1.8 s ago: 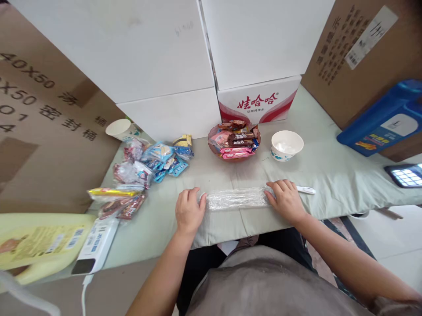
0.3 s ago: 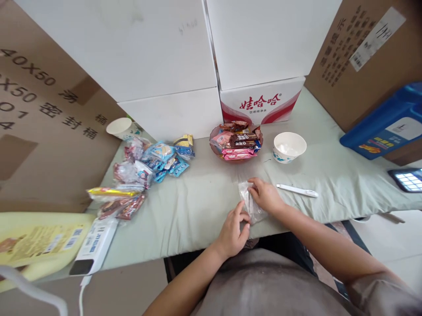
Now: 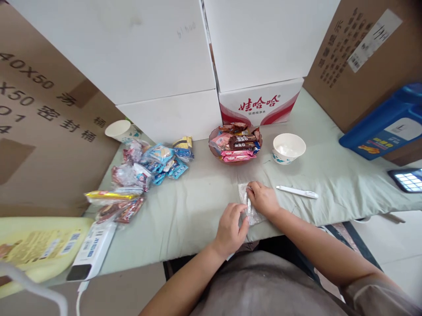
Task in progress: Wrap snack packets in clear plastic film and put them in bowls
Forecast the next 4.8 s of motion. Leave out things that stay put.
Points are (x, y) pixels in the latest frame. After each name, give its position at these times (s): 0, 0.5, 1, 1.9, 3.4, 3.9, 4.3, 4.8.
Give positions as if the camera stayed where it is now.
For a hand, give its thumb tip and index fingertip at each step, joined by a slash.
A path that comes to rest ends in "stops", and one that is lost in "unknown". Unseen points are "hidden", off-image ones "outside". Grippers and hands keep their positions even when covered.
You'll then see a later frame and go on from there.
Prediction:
clear plastic film sheet: (184, 153) (184, 153) (184, 153) (184, 153) (184, 153) (189, 154) (240, 199) (241, 201)
dark blue snack packets: (184, 154) (184, 154) (184, 154) (184, 154) (184, 154) (189, 153) (235, 199) (239, 201)
white pen-shaped cutter: (297, 191) (297, 191) (297, 191) (297, 191) (297, 191) (294, 191) (271, 196) (283, 195)
left hand: (246, 216)/(250, 207) (247, 202)/(254, 194) (248, 203)/(255, 190) (244, 208)/(252, 187) (235, 193)/(238, 188) (189, 159)/(189, 149) (234, 198)/(230, 188) (239, 208)/(239, 189)
right hand: (248, 189)/(248, 188) (264, 212)/(262, 200) (259, 242)/(254, 217) (256, 194)/(255, 194) (278, 152)/(278, 153) (293, 194)/(289, 188) (271, 201)/(264, 194) (283, 197)/(277, 193)

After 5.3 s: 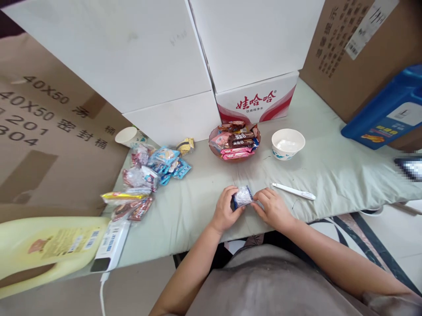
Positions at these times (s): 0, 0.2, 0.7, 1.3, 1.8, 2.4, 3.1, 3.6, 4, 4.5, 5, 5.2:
clear plastic film sheet: (243, 196) (245, 198) (228, 197) (238, 209) (238, 209) (250, 211) (245, 202) (236, 199) (236, 202) (229, 201) (234, 209) (239, 205)
dark blue snack packets: (240, 197) (241, 198) (237, 201) (251, 202) (242, 201) (246, 202) (235, 194) (220, 194) (227, 190) (203, 138) (239, 128) (239, 128)
left hand: (244, 205)/(240, 191) (242, 205)/(240, 190) (230, 196)/(233, 191) (207, 203)/(202, 199) (226, 197)/(228, 199) (248, 210)/(252, 200) (246, 204)/(244, 192) (216, 202)/(214, 191) (225, 196)/(225, 184) (211, 144)/(202, 133) (255, 169)/(256, 167) (244, 201)/(244, 189)
right hand: (251, 203)/(253, 204) (258, 205)/(257, 208) (246, 209)/(241, 196) (273, 193)/(268, 186) (259, 209)/(255, 210) (269, 222)/(265, 226) (254, 202)/(246, 195) (246, 212)/(246, 186) (246, 210)/(246, 186) (247, 209)/(246, 187) (247, 208)/(246, 187) (252, 212)/(250, 191)

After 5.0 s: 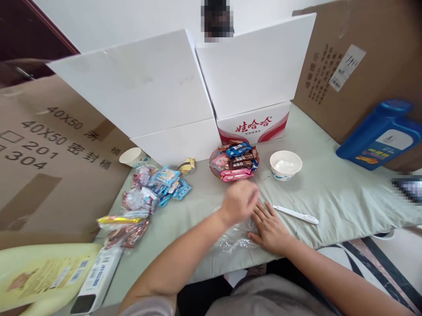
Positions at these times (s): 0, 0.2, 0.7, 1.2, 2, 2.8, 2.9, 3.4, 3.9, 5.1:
clear plastic film sheet: (235, 235) (240, 230) (242, 233) (234, 227) (236, 229) (248, 229) (248, 229) (243, 213) (229, 231) (240, 223)
left hand: (255, 192)/(256, 190) (244, 225)/(245, 211) (248, 240)/(246, 213) (215, 212)/(211, 209) (234, 272)/(233, 259) (215, 260)/(217, 261) (215, 255)/(215, 258) (214, 208)/(208, 204) (199, 223)/(192, 221) (238, 226)/(245, 219)
right hand: (248, 233)/(247, 210) (253, 237)/(251, 214) (241, 224)/(239, 214) (240, 226)/(245, 199) (243, 220)/(253, 196) (288, 255)/(279, 253) (290, 246)/(281, 246) (271, 198)/(268, 198) (261, 212)/(258, 210) (265, 207)/(267, 207)

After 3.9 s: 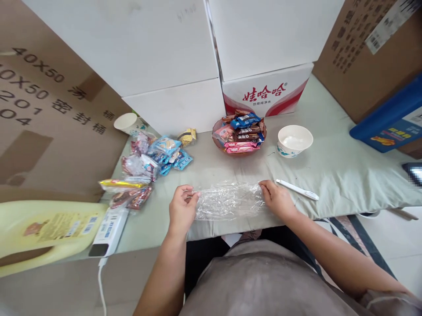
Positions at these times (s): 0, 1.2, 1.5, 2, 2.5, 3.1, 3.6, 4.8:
clear plastic film sheet: (230, 200) (240, 194) (244, 193) (236, 195) (240, 194) (238, 188) (236, 187) (248, 200)
left hand: (200, 191)/(194, 189) (239, 197)/(246, 191) (242, 201)/(248, 185) (207, 209)/(207, 196) (213, 210)/(217, 207) (209, 187)/(213, 186) (208, 184)/(210, 181) (251, 212)/(247, 187)
right hand: (263, 186)/(260, 184) (266, 181)/(268, 182) (264, 181)/(263, 176) (262, 209)/(258, 193) (276, 211)/(272, 207) (260, 184)/(260, 182) (263, 182)/(262, 181) (259, 210)/(250, 211)

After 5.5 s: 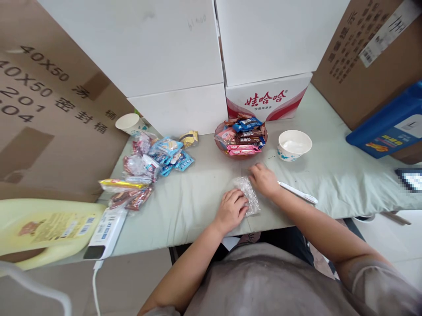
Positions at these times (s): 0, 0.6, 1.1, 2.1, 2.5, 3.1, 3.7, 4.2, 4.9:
clear plastic film sheet: (245, 195) (249, 205) (245, 193) (291, 145) hidden hidden hidden hidden hidden
light blue snack packet: (167, 149) (167, 149) (167, 149) (167, 149) (167, 149) (173, 148) (225, 185) (235, 192) (235, 192)
clear plastic film sheet: (167, 149) (167, 149) (167, 149) (167, 149) (167, 149) (173, 148) (225, 185) (239, 192) (236, 192)
white pen-shaped cutter: (297, 192) (297, 192) (297, 192) (297, 192) (297, 192) (285, 187) (281, 189) (274, 190) (306, 195)
left hand: (246, 206)/(248, 202) (241, 203)/(248, 199) (243, 203)/(247, 195) (230, 196)/(234, 196) (234, 200)/(238, 199) (179, 153)/(170, 139) (213, 179)/(218, 183) (233, 201)/(234, 191) (203, 194)/(200, 197)
right hand: (251, 176)/(248, 172) (255, 215)/(251, 212) (247, 185)/(249, 184) (288, 147)/(288, 142) (289, 142)/(291, 140) (285, 196)/(283, 192) (283, 192)/(277, 188) (274, 192)/(267, 190) (274, 189)/(271, 192)

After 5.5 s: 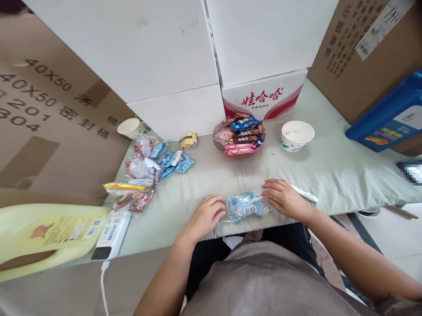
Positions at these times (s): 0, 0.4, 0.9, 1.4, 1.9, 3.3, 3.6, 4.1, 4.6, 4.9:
light blue snack packet: (245, 206) (244, 207) (244, 207) (241, 202) (217, 116) (223, 124) stops
clear plastic film sheet: (244, 207) (234, 206) (237, 210) (242, 210) (234, 207) (242, 210) (242, 193) (243, 191) stops
left hand: (225, 212)/(228, 211) (205, 180)/(206, 175) (233, 258)/(238, 252) (239, 210)/(242, 192) (220, 122)/(215, 116) (206, 239)/(212, 241) (207, 195)/(207, 194) (225, 192)/(225, 186) (212, 217)/(217, 210) (204, 204)/(207, 204)
right hand: (266, 200)/(260, 196) (266, 177)/(260, 175) (274, 236)/(273, 236) (256, 198)/(252, 185) (256, 199)/(252, 186) (286, 224)/(276, 222) (279, 191)/(276, 185) (261, 192)/(258, 182) (274, 210)/(269, 200) (278, 194)/(275, 194)

